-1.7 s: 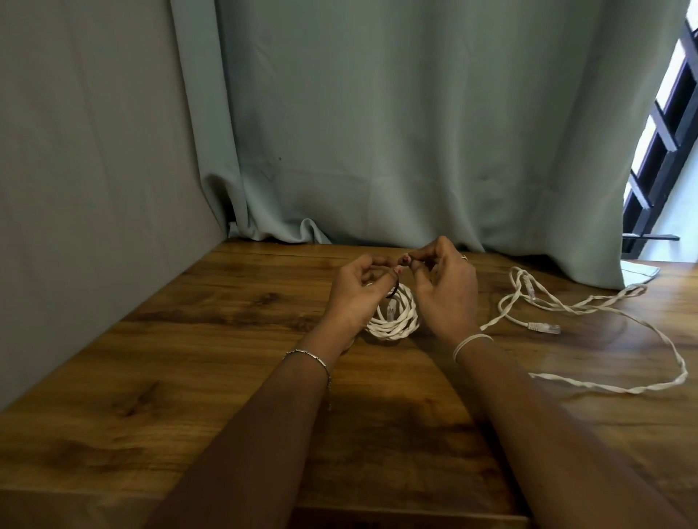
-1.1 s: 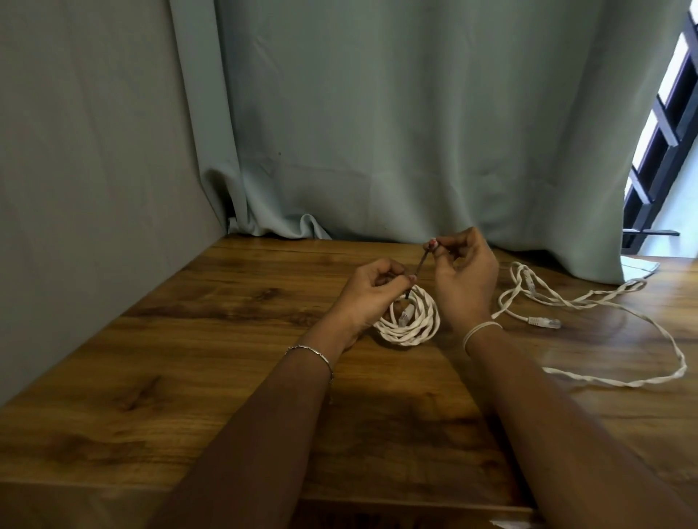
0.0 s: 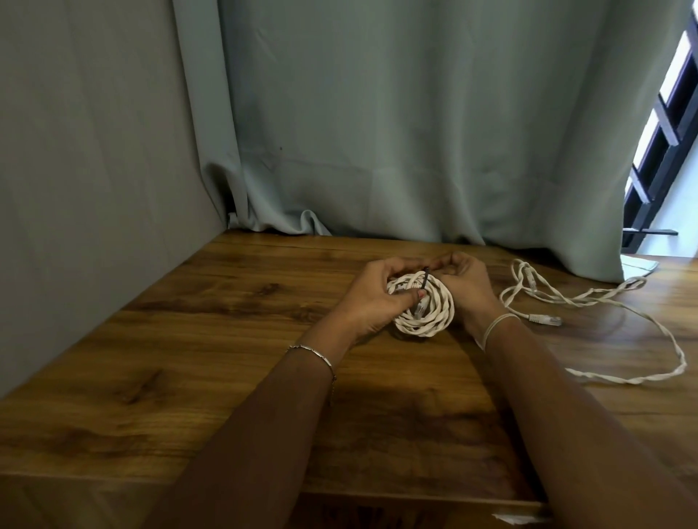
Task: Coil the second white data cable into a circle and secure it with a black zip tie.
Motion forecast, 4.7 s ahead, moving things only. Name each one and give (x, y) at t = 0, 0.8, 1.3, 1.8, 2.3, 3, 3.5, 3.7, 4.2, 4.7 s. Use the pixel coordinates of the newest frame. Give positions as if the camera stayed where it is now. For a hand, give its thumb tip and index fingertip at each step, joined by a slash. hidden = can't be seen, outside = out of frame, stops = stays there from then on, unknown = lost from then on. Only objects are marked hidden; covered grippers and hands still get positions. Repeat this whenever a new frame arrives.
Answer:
coiled white data cable: (423, 305) (407, 289) (393, 287) (390, 289) (382, 294) stops
black zip tie: (424, 278) (404, 261) (392, 261) (387, 261) (382, 265) stops
left hand: (424, 296)/(428, 260) (407, 272)/(401, 251) (396, 273)/(391, 254) (393, 274)/(388, 258) (388, 274)/(383, 263) (383, 270)/(382, 262) (379, 272)/(379, 263) (381, 271)/(379, 264) stops
right hand: (418, 280)/(427, 269) (406, 276)/(407, 279) (398, 290)/(400, 272) (395, 292)/(395, 270) (387, 298)/(393, 268) (385, 290)/(388, 268) (379, 297)/(380, 271) (379, 283)/(379, 268) (381, 288)/(383, 267) (381, 276)/(381, 267)

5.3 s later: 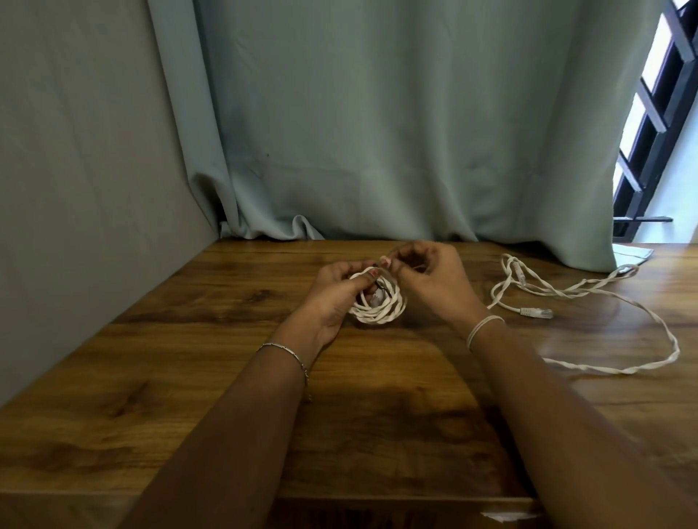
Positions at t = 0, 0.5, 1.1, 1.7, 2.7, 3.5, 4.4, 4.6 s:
coiled white data cable: (378, 298) (362, 299) (381, 298) (379, 296) (377, 301) (385, 297) (389, 297) (393, 293)
black zip tie: (381, 268) (364, 275) (384, 268) (384, 266) (386, 269) (393, 269) stops
left hand: (379, 275)/(379, 269) (362, 278)/(366, 270) (384, 274)/(385, 264) (380, 271)/(382, 264) (384, 274)/(386, 268) (390, 273)/(388, 266) (389, 269)/(400, 261) (392, 281)/(403, 259)
right hand: (384, 262)/(384, 259) (374, 298)/(368, 275) (387, 262)/(386, 261) (391, 268)/(390, 265) (389, 274)/(388, 269) (392, 282)/(388, 278) (395, 279)/(382, 283) (398, 275)/(381, 277)

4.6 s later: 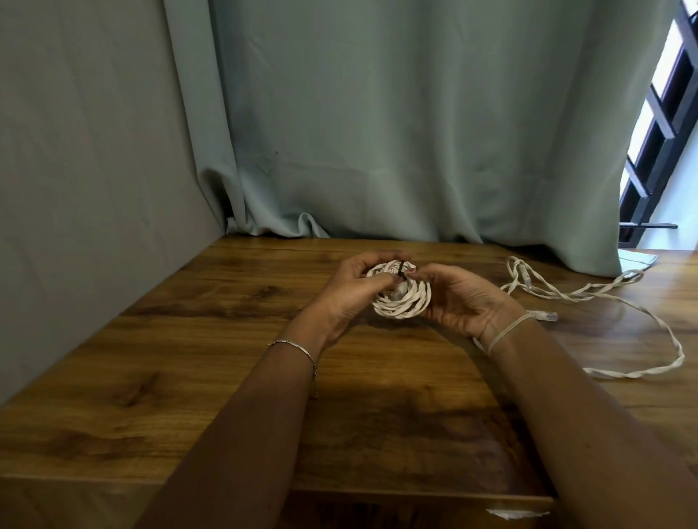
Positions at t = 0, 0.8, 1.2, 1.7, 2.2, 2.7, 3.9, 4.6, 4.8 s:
coiled white data cable: (400, 292) (387, 287) (381, 289) (382, 287) (389, 273) (392, 271) (390, 270) (390, 284) (387, 286)
black zip tie: (400, 267) (390, 255) (379, 260) (380, 263) (385, 258) stops
left hand: (401, 280)/(411, 258) (391, 256)/(392, 252) (378, 250)/(376, 248) (382, 257)/(377, 248) (381, 256)/(382, 249) (380, 258)/(381, 250) (380, 250)/(382, 247) (386, 260)/(387, 250) (383, 263)/(384, 253)
right hand: (406, 274)/(389, 276) (396, 273)/(389, 260) (387, 283)/(386, 266) (384, 282)/(382, 261) (384, 276)/(384, 256) (382, 274)/(387, 257) stops

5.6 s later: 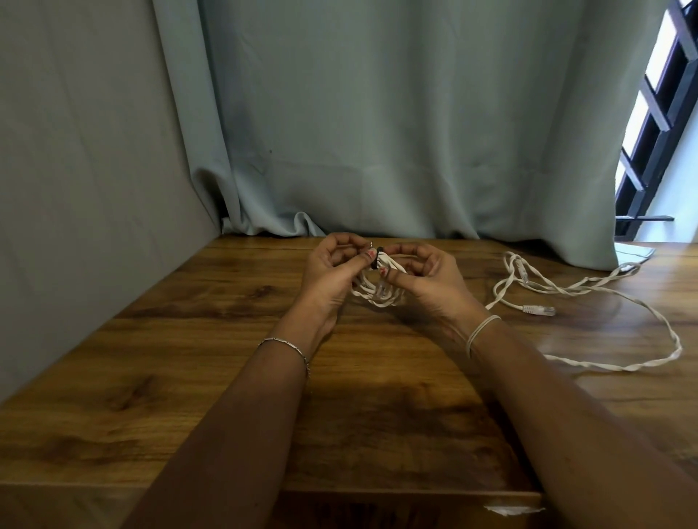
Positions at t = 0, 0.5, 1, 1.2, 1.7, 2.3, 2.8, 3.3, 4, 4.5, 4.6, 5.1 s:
coiled white data cable: (380, 281) (381, 282) (382, 279) (383, 278) (384, 279) (382, 280) (378, 285) (381, 289) (377, 296) (394, 297) (414, 306) (642, 344)
black zip tie: (376, 256) (377, 254) (379, 251) (379, 250) (379, 252) (378, 253) (374, 260) (371, 266) (371, 274) (391, 271) (412, 280) (665, 319)
left hand: (375, 255)/(369, 243) (373, 253)/(369, 242) (374, 250)/(370, 241) (374, 250)/(371, 241) (373, 250)/(374, 243) (374, 249)/(375, 243) (372, 259)/(372, 258) (370, 269)/(375, 258) (372, 272)/(373, 262) (389, 265)/(388, 261) (411, 272)/(409, 270) (631, 316)/(643, 311)
right hand: (379, 274)/(384, 251) (378, 271)/(384, 252) (378, 269)/(385, 249) (380, 269)/(386, 249) (379, 270)/(385, 251) (379, 270)/(384, 251) (376, 277)/(380, 256) (378, 284)/(373, 264) (375, 288)/(375, 267) (396, 274)/(395, 272) (420, 284)/(418, 278) (669, 321)/(654, 317)

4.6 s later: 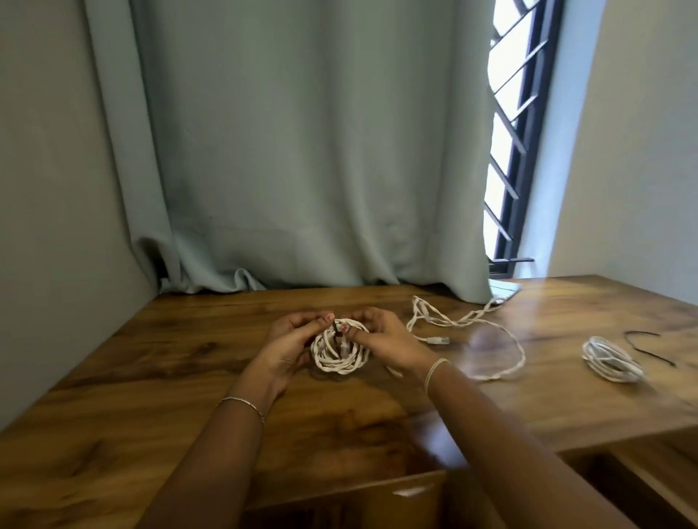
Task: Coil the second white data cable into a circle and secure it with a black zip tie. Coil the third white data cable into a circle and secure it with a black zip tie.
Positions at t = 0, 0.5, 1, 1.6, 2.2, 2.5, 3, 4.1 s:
coiled white data cable: (340, 347) (493, 357) (669, 370) (626, 365) (609, 363) stops
black zip tie: (336, 326) (498, 338) (683, 357) (636, 354) (614, 354) (614, 354) (614, 354) hidden
loose twisted white data cable: (466, 325) (466, 325) (466, 325) (466, 325) (466, 325) (466, 325) (466, 325) (342, 306)
left hand: (334, 320)/(333, 318) (478, 338)/(485, 334) (579, 377)/(574, 368) (578, 367)/(575, 361) (579, 365)/(577, 360) (573, 354)/(577, 357) (501, 351)/(516, 360) (283, 298)/(277, 297)
right hand: (342, 328)/(341, 324) (501, 339)/(495, 337) (684, 363)/(680, 365) (640, 359)/(643, 364) (632, 343)/(658, 362) (627, 337)/(622, 336) (508, 353)/(498, 348) (351, 300)/(357, 311)

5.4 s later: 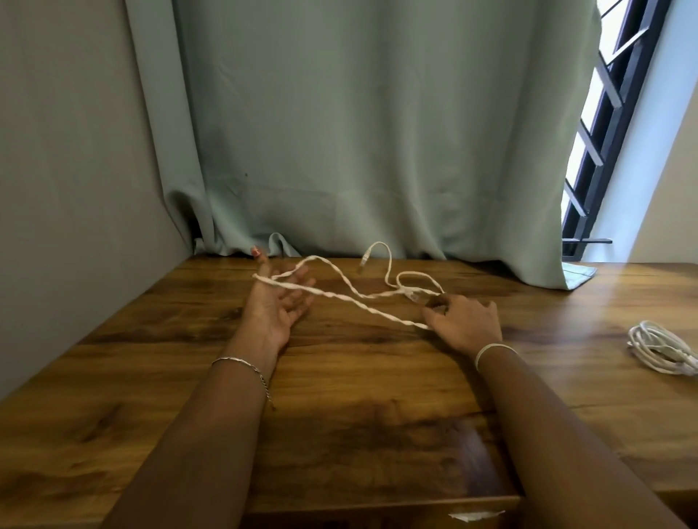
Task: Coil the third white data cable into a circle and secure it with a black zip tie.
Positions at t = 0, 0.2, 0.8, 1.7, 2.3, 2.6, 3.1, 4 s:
loose twisted white data cable: (360, 294) (358, 295) (372, 290) (409, 302) (396, 295) (389, 296) (380, 300) (378, 334)
left hand: (269, 249)/(300, 265) (296, 290)/(295, 276) (286, 290)/(285, 281) (346, 333)/(372, 316) (358, 309)/(370, 286) (333, 284)/(339, 272) (321, 258)/(337, 261) (298, 250)/(317, 260)
right hand: (423, 302)/(429, 306) (423, 319)/(430, 309) (472, 297)/(478, 290) (484, 279)/(471, 237) (444, 274)/(430, 259) (438, 274)/(426, 260) (428, 270)/(425, 258) (340, 302)/(337, 304)

